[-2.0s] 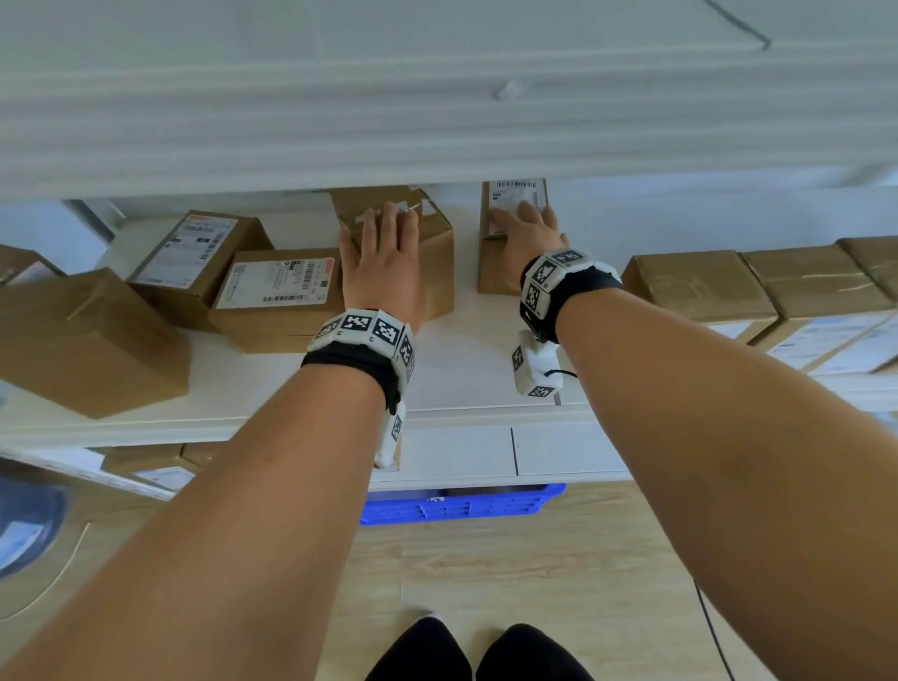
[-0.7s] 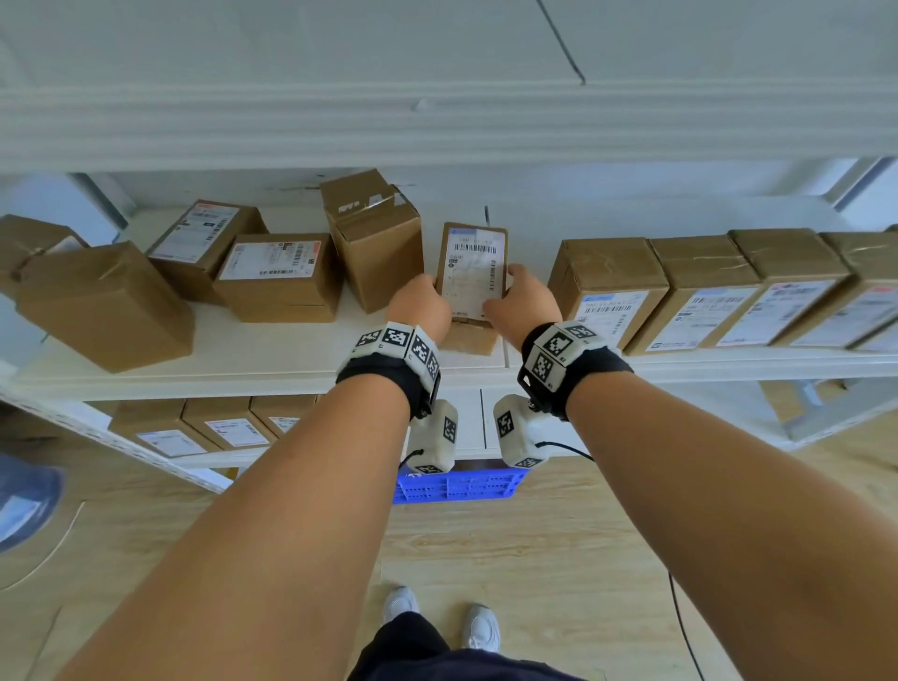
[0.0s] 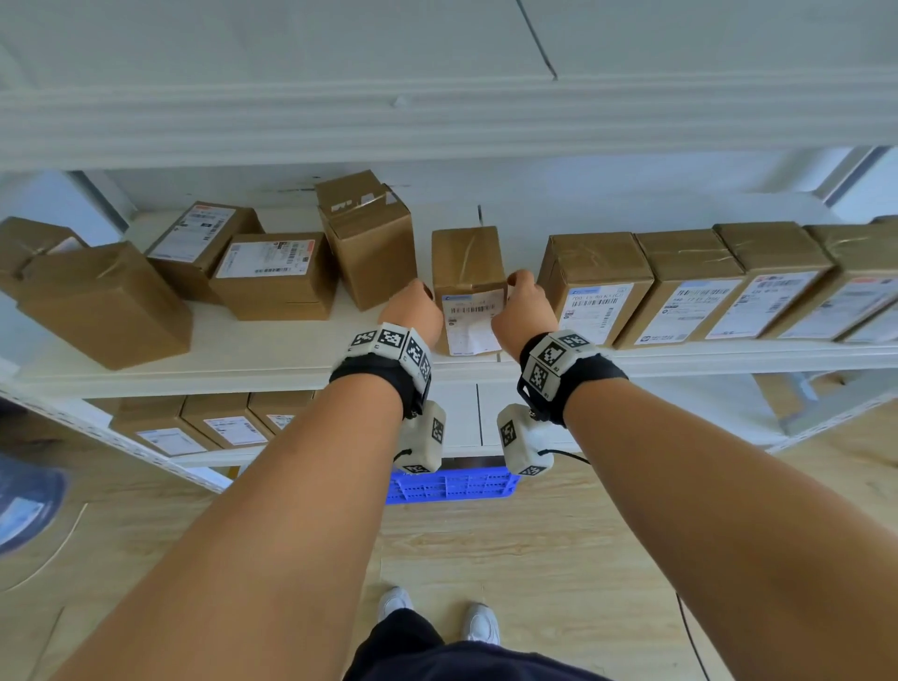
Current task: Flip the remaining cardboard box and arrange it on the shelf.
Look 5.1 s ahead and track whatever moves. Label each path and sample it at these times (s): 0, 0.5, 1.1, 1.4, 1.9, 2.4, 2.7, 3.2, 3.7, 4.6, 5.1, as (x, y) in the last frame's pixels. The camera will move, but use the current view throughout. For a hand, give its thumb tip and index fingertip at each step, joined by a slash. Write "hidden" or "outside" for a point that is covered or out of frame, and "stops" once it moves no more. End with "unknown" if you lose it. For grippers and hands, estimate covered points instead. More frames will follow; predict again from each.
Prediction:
narrow cardboard box with blue-marked label: (469, 288) (481, 288) (520, 285) (519, 285) (504, 275) stops
cardboard box with small white sticker scraps: (372, 250) (372, 250) (372, 250) (372, 250) (372, 250) (374, 249) (376, 253) (384, 259) (387, 303) (394, 330) (391, 321)
left hand: (423, 298)/(425, 300) (470, 260)/(454, 237) (515, 260)/(496, 239) (516, 264)/(495, 242) (466, 254)/(448, 234) (322, 232)/(327, 226) (340, 230)/(313, 204) (343, 260)/(335, 218) (342, 292)/(332, 307) (358, 289)/(370, 252) (357, 291)/(336, 300)
right hand: (511, 314)/(511, 283) (580, 264)/(574, 227) (585, 266)/(581, 240) (586, 264)/(583, 241) (571, 245)/(562, 216) (419, 229)/(406, 201) (395, 230)/(400, 197) (389, 238)/(419, 233) (420, 318)/(426, 305) (419, 302)/(408, 280) (405, 296)/(427, 305)

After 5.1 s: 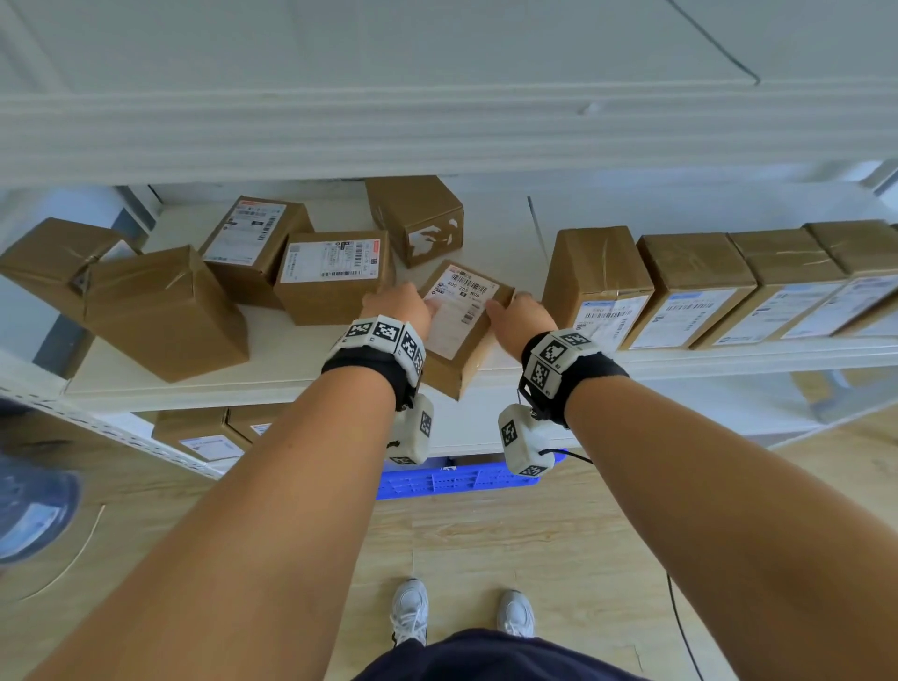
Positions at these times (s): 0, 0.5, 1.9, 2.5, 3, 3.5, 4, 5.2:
cardboard box with small white sticker scraps: (457, 323) (472, 290) (528, 295) (524, 295) (529, 288) stops
cardboard box with large torn label patches: (415, 218) (415, 218) (415, 218) (415, 218) (415, 218) (400, 210) (408, 209) (394, 312)
left hand: (437, 296)/(409, 304) (446, 292)/(434, 282) (520, 264)/(501, 237) (506, 259)/(466, 233) (365, 274)/(355, 248) (350, 262)/(351, 244) (323, 240)/(327, 223) (351, 310)/(356, 303)
right hand: (491, 301)/(506, 309) (504, 288)/(515, 268) (616, 274)/(599, 249) (602, 258)/(583, 225) (438, 242)/(428, 214) (407, 254)/(405, 222) (408, 246)/(406, 195) (415, 326)/(442, 309)

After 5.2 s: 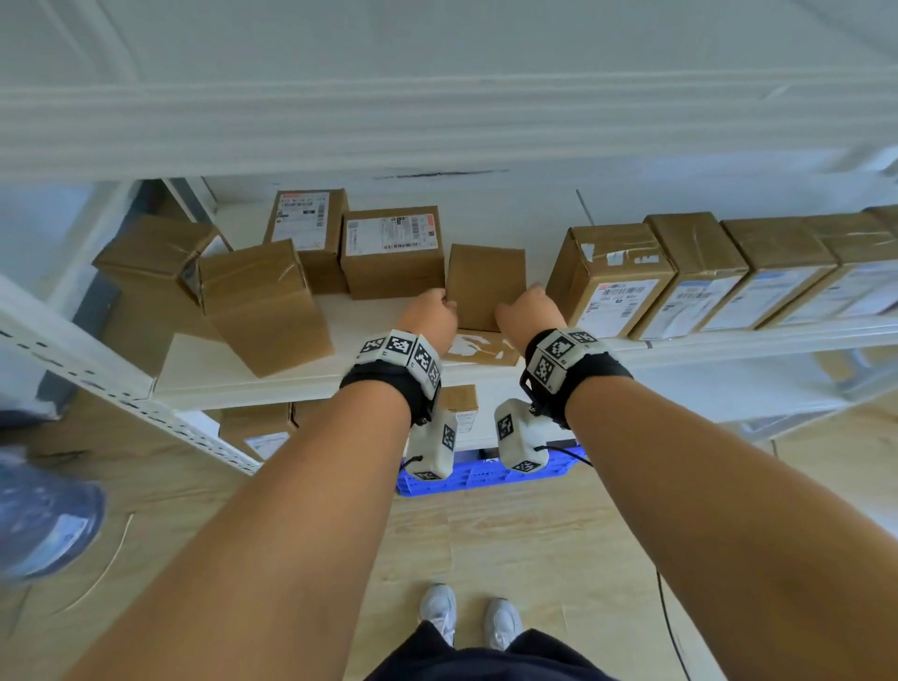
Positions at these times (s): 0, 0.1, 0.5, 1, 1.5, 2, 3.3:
cardboard box with large torn label patches: (484, 300) (484, 305) (488, 281) (481, 299) (486, 297) (482, 312) (491, 288)
left hand: (449, 299)/(443, 293) (444, 308)/(438, 291) (443, 301)/(442, 277) (451, 251)/(444, 264) (431, 305)/(439, 297) (456, 328)/(456, 330) (467, 257)/(443, 248)
right hand: (512, 313)/(530, 297) (514, 322)/(519, 315) (543, 314)/(543, 281) (535, 248)/(535, 266) (548, 320)/(546, 296) (530, 327)/(529, 319) (598, 290)/(584, 240)

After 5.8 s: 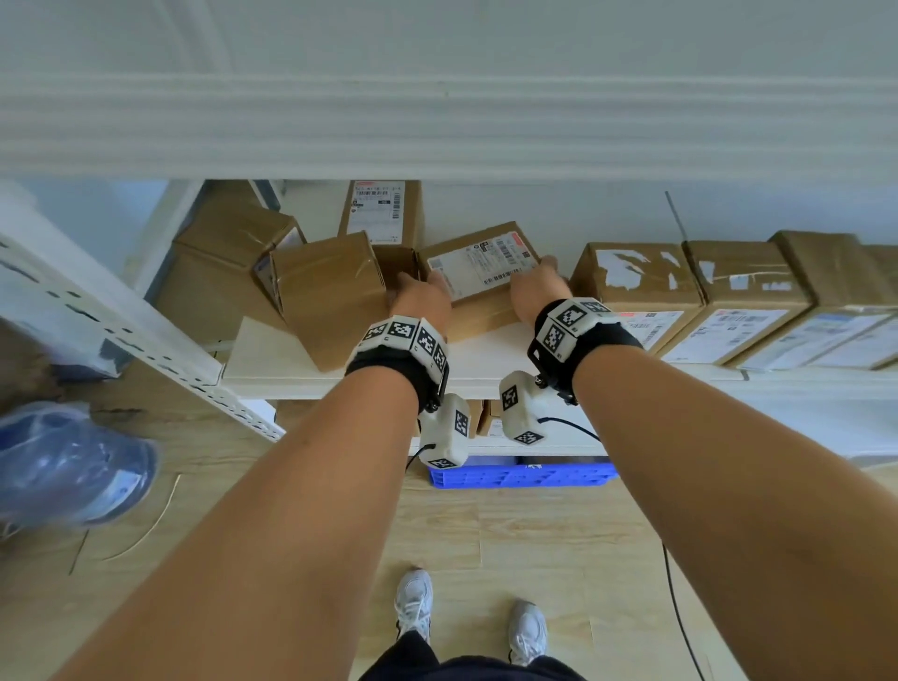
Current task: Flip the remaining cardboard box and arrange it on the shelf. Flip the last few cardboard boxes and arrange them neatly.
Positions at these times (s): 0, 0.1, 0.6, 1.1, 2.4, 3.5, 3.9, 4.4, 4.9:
wide cardboard box with red-marked label: (480, 278) (478, 285) (489, 313) (490, 319) (539, 304) (528, 304) stops
taped cardboard box with blue-marked label: (331, 298) (331, 298) (331, 298) (331, 298) (331, 298) (324, 286) (353, 292) (372, 298) (394, 319)
left hand: (436, 287)/(404, 270) (450, 299)/(412, 276) (447, 316)/(422, 296) (454, 312)/(442, 292) (526, 281)/(503, 245) (385, 274)/(387, 246) (276, 285)/(274, 259) (290, 315)/(287, 273) (295, 302)/(313, 320)
right hand: (529, 294)/(532, 287) (532, 301)/(536, 301) (536, 320)/(536, 314) (530, 316)/(532, 298) (632, 288)/(625, 254) (563, 281)/(539, 218) (420, 276)/(410, 235) (367, 271)/(389, 270) (399, 279)/(418, 309)

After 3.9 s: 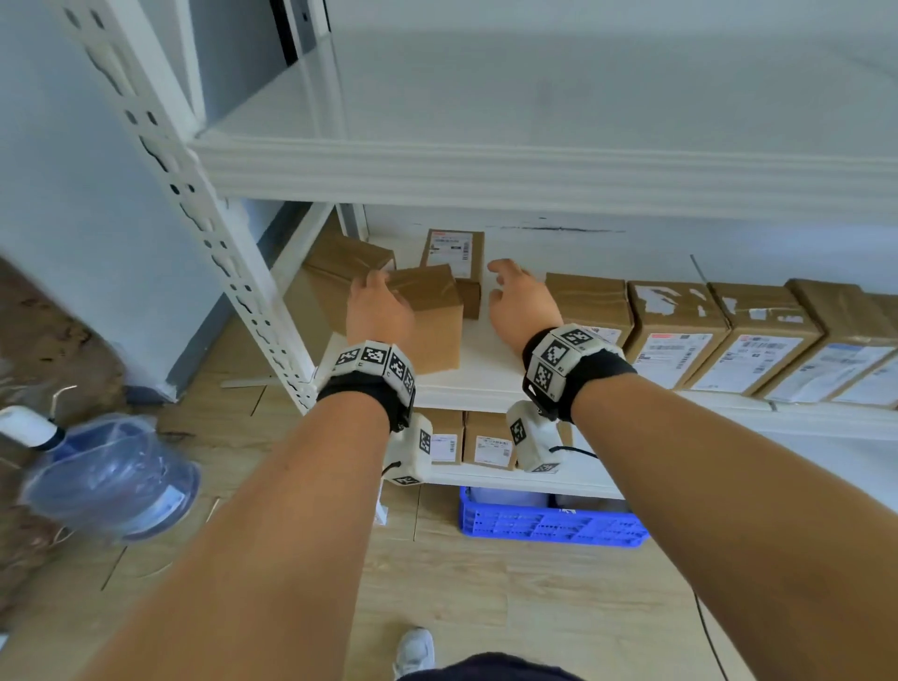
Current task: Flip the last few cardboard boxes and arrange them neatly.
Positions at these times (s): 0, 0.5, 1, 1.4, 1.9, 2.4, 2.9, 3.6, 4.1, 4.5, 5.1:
taped cardboard box with blue-marked label: (425, 317) (435, 324) (453, 342) (454, 357) (460, 360) (468, 367) (459, 362) (477, 313) (483, 318) (505, 322) (515, 313)
left hand: (390, 292)/(386, 276) (393, 318)/(390, 290) (398, 309)/(405, 327) (428, 356)/(430, 367) (427, 344)/(405, 314) (436, 340)/(428, 328) (433, 341)/(410, 319) (431, 327)/(430, 313) (457, 288)/(439, 278) (481, 294)/(461, 281) (369, 270)/(371, 250)
right hand: (500, 291)/(492, 262) (458, 286)/(469, 291) (483, 292)/(490, 323) (477, 351)/(488, 367) (473, 353)/(476, 340) (472, 352)/(519, 351) (480, 358)/(501, 356) (503, 328)/(516, 305) (554, 308)/(561, 284) (574, 318)/(567, 291) (459, 264)/(458, 237)

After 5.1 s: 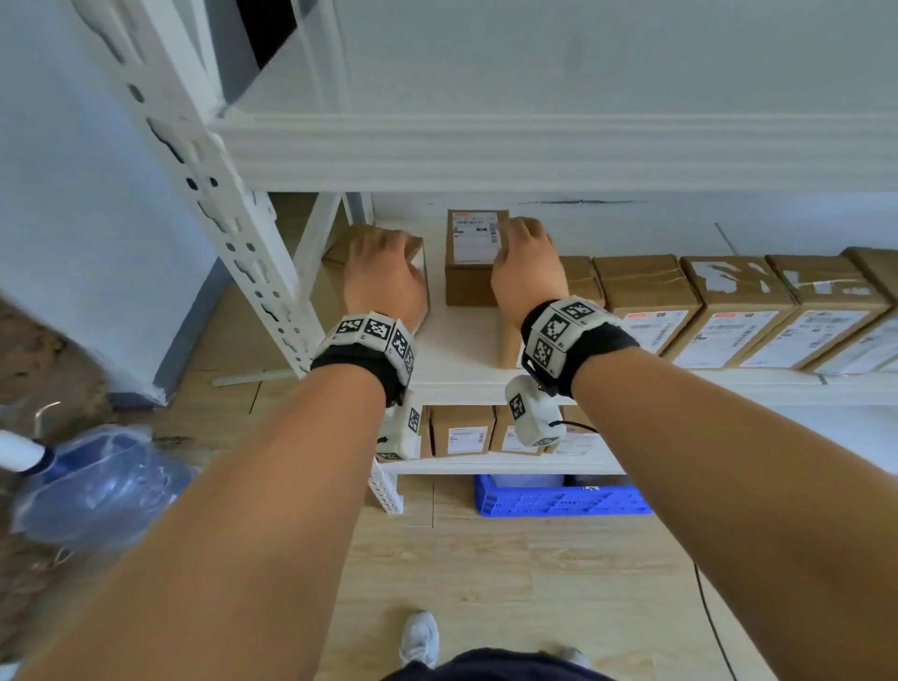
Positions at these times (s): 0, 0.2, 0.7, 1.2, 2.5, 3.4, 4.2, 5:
small cardboard box with red-marked label: (476, 254) (472, 248) (478, 253) (463, 263) (442, 310) (467, 313) (459, 313) (459, 313)
tall taped cardboard box with white label: (375, 274) (375, 273) (379, 257) (378, 254) (378, 245) (378, 245) (378, 245) (381, 254)
left hand: (405, 264)/(403, 240) (398, 284)/(399, 242) (396, 254)/(399, 218) (387, 248)/(384, 218) (395, 317)/(400, 298) (441, 282)/(423, 289) (387, 254)/(396, 212) (388, 258)/(415, 225)
right hand: (508, 252)/(502, 221) (467, 268)/(459, 231) (459, 281)/(473, 253) (452, 287)/(456, 266) (467, 342)/(479, 311) (543, 311)/(533, 279) (469, 266)/(472, 247) (459, 265)/(462, 261)

